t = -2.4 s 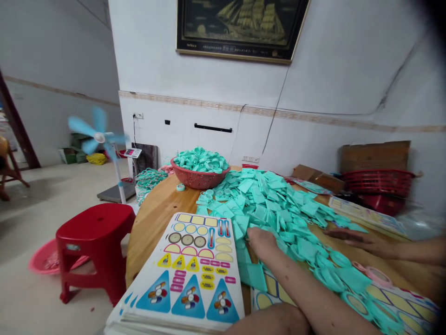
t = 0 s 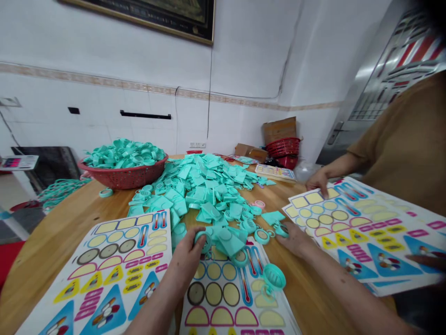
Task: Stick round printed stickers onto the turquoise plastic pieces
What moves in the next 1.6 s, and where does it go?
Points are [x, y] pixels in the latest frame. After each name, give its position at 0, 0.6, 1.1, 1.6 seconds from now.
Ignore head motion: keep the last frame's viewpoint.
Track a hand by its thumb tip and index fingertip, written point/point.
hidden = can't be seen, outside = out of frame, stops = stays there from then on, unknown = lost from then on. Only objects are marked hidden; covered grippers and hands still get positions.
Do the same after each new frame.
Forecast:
turquoise toy stopwatch piece: [201, 240] [210, 249] [229, 276] [225, 268]
bunch of turquoise plastic pieces: hidden [256, 229] [251, 251] [247, 265]
left hand: [207, 233]/[206, 230] [217, 245]/[218, 241] [233, 267]/[235, 266] [230, 262]/[229, 260]
right hand: [276, 233]/[278, 226] [254, 235]/[259, 223] [250, 261]/[248, 244] [242, 279]/[238, 258]

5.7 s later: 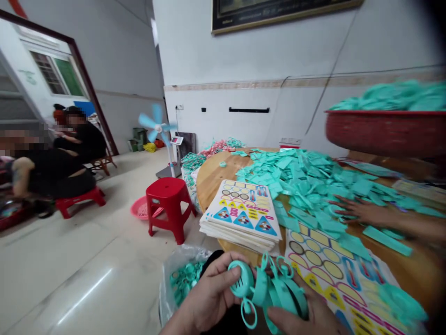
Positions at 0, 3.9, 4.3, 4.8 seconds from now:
turquoise toy stopwatch piece: [240, 279] [295, 226] [312, 218] [306, 220]
left hand: [240, 269]/[245, 265] [314, 226]/[301, 220] [331, 218]/[318, 215] [319, 215]/[310, 215]
right hand: [264, 308]/[258, 269] [335, 244]/[324, 253] [351, 223]/[333, 234] [375, 232]/[367, 241]

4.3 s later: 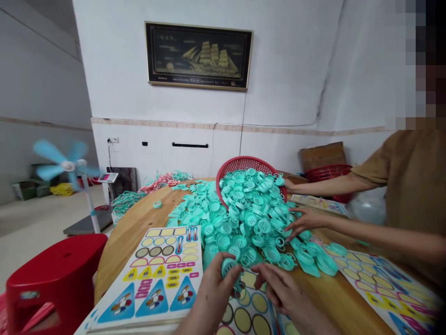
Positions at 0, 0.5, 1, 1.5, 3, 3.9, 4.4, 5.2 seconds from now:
turquoise toy stopwatch piece: [230, 269] [228, 269] [221, 264] [222, 269] [236, 273] [246, 275] [255, 296] [245, 282]
round beige dial sticker: hidden [225, 313] [225, 313] [225, 313] [256, 288] [265, 283] [271, 278] [259, 292]
left hand: [243, 265]/[237, 261] [236, 260]/[234, 260] [225, 253]/[226, 252] [222, 258]/[223, 260] [234, 259]/[239, 261] [257, 287]/[243, 264] [260, 294]/[254, 281] [249, 275]/[249, 269]
right hand: [260, 264]/[253, 279] [278, 267]/[278, 277] [294, 320]/[287, 314] [241, 300]/[238, 306] [257, 281]/[272, 295] [271, 277]/[275, 290] [273, 273]/[279, 291] [264, 289]/[276, 298]

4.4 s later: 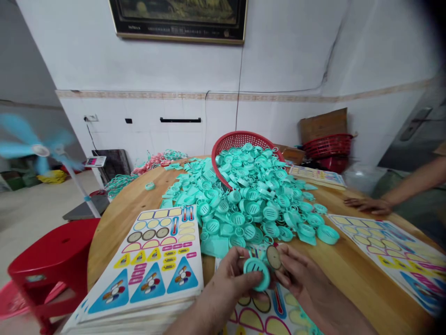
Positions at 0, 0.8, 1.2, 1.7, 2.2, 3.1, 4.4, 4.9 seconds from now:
turquoise toy stopwatch piece: [256, 274] [244, 260] [234, 258] [234, 257] [228, 254] [236, 261] [258, 266] [257, 267]
round beige dial sticker: [274, 258] [259, 268] [260, 268] [258, 268] [252, 260] [264, 258] [258, 264] [257, 267]
left hand: [262, 273]/[254, 258] [249, 253]/[249, 246] [255, 263]/[244, 252] [256, 262]/[245, 253] [251, 254]/[241, 250] [242, 244]/[244, 249] [250, 257]/[256, 244] [251, 259]/[257, 249]
right hand: [277, 252]/[282, 267] [265, 264]/[277, 271] [266, 264]/[278, 271] [265, 265]/[276, 271] [267, 257]/[269, 259] [267, 255]/[271, 265] [264, 261]/[265, 270] [264, 264]/[268, 276]

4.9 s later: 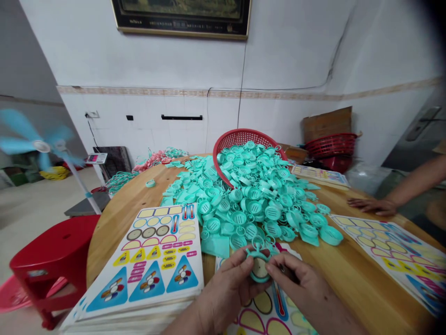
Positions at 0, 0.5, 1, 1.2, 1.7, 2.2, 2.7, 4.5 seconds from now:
turquoise toy stopwatch piece: [259, 268] [259, 267] [259, 267] [259, 267] [255, 262] [255, 267] [254, 270] [344, 283]
round beige dial sticker: [259, 268] [259, 267] [260, 267] [259, 267] [257, 265] [255, 269] [254, 271] [345, 285]
left hand: [253, 259]/[259, 249] [252, 259]/[259, 248] [252, 258]/[261, 247] [253, 258]/[261, 246] [263, 266]/[256, 246] [268, 272]/[261, 249] [274, 277]/[264, 257] [252, 257]/[248, 255]
right hand: [266, 265]/[269, 277] [268, 265]/[272, 277] [267, 266]/[271, 278] [268, 264]/[271, 276] [271, 276]/[267, 265] [263, 270]/[257, 258] [262, 269]/[260, 275] [350, 276]/[343, 280]

